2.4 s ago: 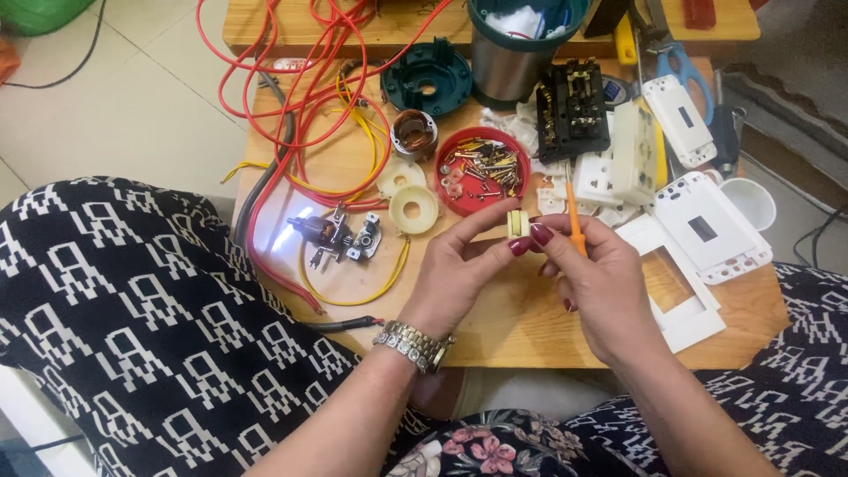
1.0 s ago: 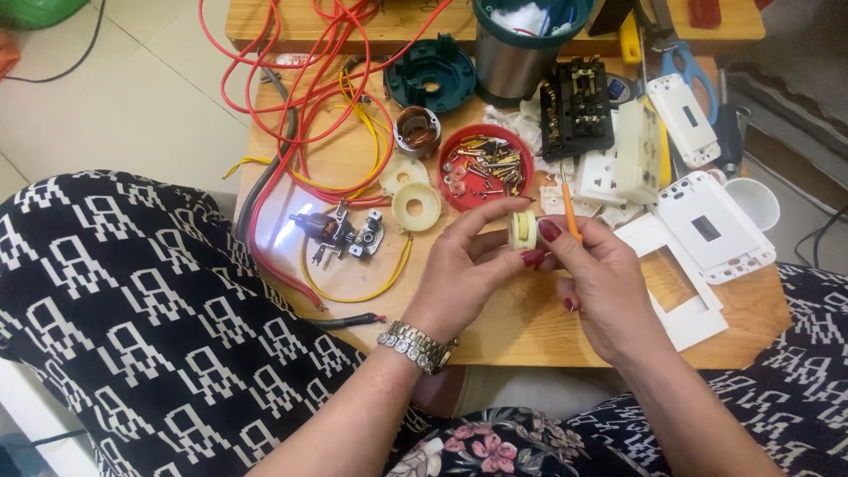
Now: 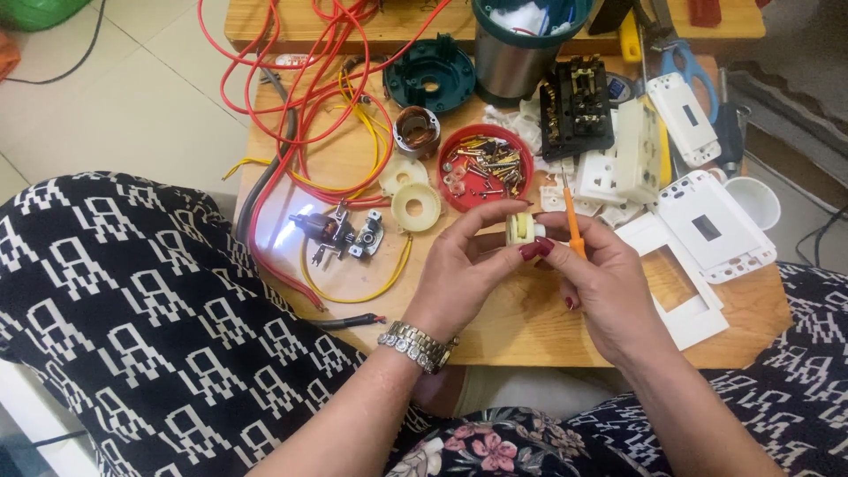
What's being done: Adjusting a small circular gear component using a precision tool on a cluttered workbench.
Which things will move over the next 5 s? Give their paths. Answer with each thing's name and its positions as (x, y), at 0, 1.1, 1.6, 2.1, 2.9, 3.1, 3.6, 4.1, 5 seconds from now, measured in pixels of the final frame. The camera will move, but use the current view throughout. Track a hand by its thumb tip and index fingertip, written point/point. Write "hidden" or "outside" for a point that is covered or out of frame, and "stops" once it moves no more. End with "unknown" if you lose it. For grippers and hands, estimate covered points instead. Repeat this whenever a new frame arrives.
cream plastic circular gear component: (522, 228) (520, 227) (520, 230) (522, 232) (515, 234) (509, 238) (541, 217) (518, 234) (462, 225)
orange screwdriver: (574, 225) (571, 224) (570, 226) (571, 223) (564, 226) (559, 232) (573, 249) (564, 247) (515, 258)
left hand: (538, 252)/(524, 200) (529, 253)/(513, 203) (543, 258)/(524, 202) (544, 259)/(518, 206) (542, 261)/(518, 198) (530, 256)/(517, 212) (540, 251)/(512, 192) (505, 233)/(501, 219) (465, 240)/(460, 211)
right hand: (543, 246)/(545, 223) (543, 246)/(542, 227) (541, 244)/(540, 226) (548, 237)/(537, 225) (545, 246)/(534, 230) (537, 248)/(527, 236) (560, 231)/(550, 229) (540, 244)/(532, 242) (535, 281)/(518, 250)

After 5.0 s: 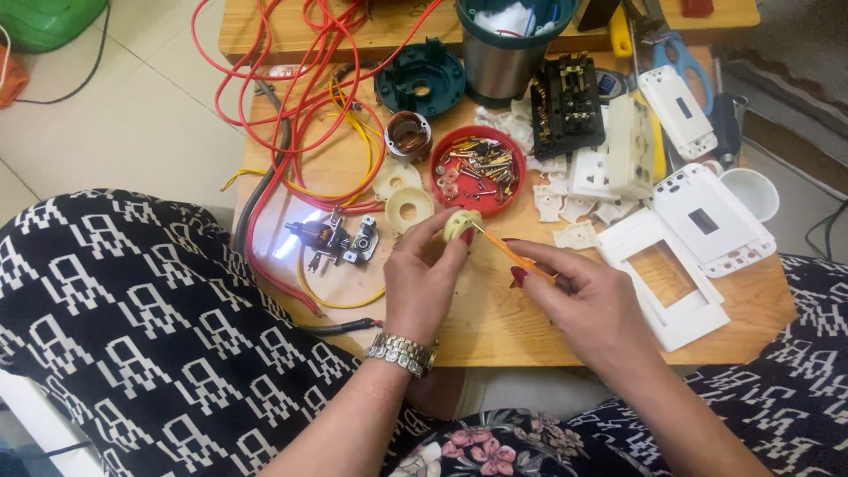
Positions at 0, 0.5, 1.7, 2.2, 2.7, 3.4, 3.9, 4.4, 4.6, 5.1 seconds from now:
orange screwdriver: (514, 258) (508, 260) (496, 261) (496, 263) (496, 251) (505, 251) (503, 250) (509, 254) (515, 262) (515, 264)
right hand: (535, 281)/(517, 250) (524, 289)/(511, 253) (516, 286)/(497, 261) (518, 282)/(495, 263) (516, 270)/(494, 250) (510, 278)/(503, 247) (517, 278)/(506, 248) stops

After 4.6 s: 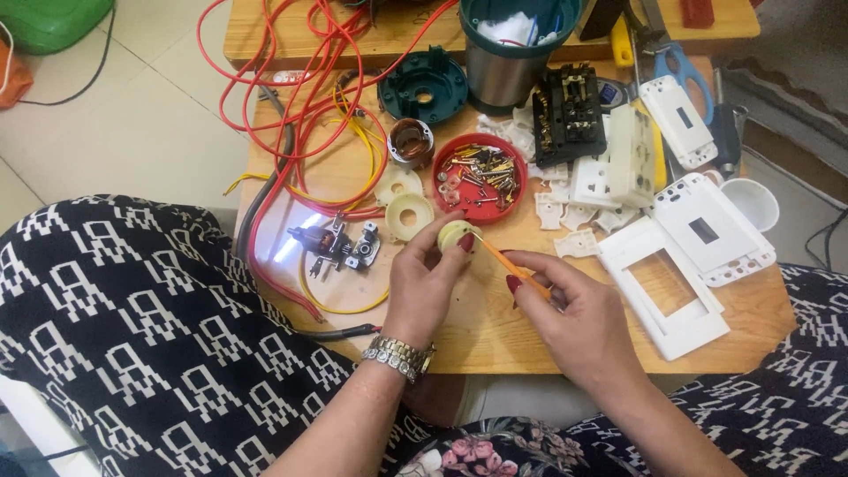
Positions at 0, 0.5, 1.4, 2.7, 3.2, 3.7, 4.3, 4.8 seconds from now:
orange screwdriver: (514, 269) (514, 272) (500, 268) (496, 270) (485, 254) (503, 257) (508, 267) (508, 268)
right hand: (520, 291)/(509, 259) (518, 287)/(508, 259) (513, 291)/(500, 270) (504, 292)/(488, 278) (494, 276)/(476, 259) (505, 289)/(498, 248) stops

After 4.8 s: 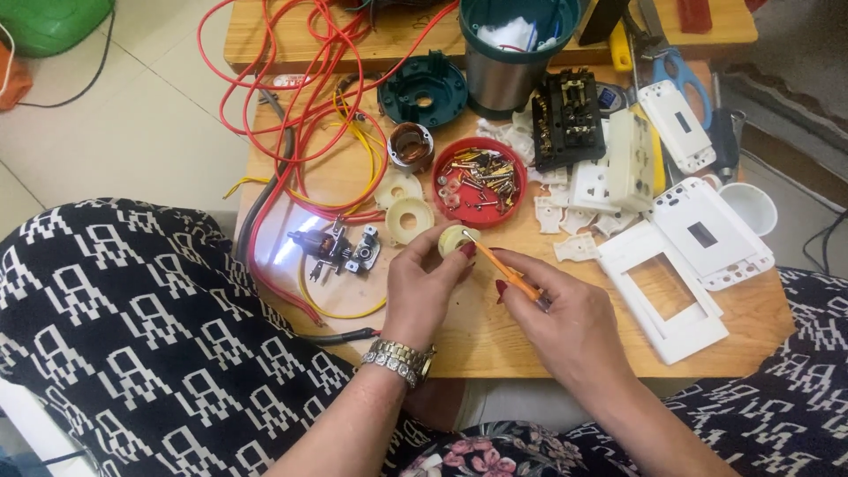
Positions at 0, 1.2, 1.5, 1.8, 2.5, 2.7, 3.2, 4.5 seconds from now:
cream plastic circular gear component: (457, 241) (452, 242) (453, 239) (452, 242) (509, 256) (515, 257) (527, 263) (564, 261)
orange screwdriver: (507, 272) (499, 276) (511, 274) (556, 263) hidden hidden hidden (521, 278)
left hand: (464, 255)/(460, 227) (459, 257)/(456, 226) (467, 249)/(450, 219) (463, 250)/(445, 225) (518, 287)/(500, 230) (516, 284)/(516, 228) (515, 287)/(523, 241) (508, 271)/(511, 250)
right hand: (508, 294)/(499, 256) (502, 303)/(490, 272) (501, 287)/(496, 251) (548, 286)/(556, 239) (547, 243)/(517, 271) (545, 253)/(529, 266) (537, 280)/(542, 248) (596, 249)/(558, 257)

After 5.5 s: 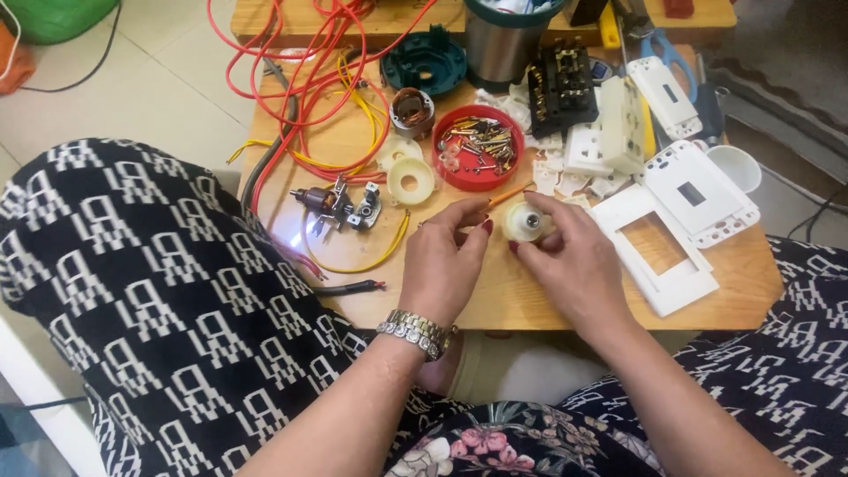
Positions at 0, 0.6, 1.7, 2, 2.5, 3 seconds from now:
cream plastic circular gear component: (525, 221) (520, 221) (509, 220) (511, 215) (528, 200) (520, 211)
left hand: (486, 229)/(489, 204) (464, 235)/(466, 213) (474, 233)/(487, 205) (472, 237)/(486, 213) (474, 216)/(478, 200) (498, 221)/(491, 199)
right hand: (520, 249)/(527, 199) (519, 244)/(537, 204) (496, 240)/(523, 206) (501, 237)/(533, 205) (543, 213)/(535, 204) (555, 194)/(518, 219)

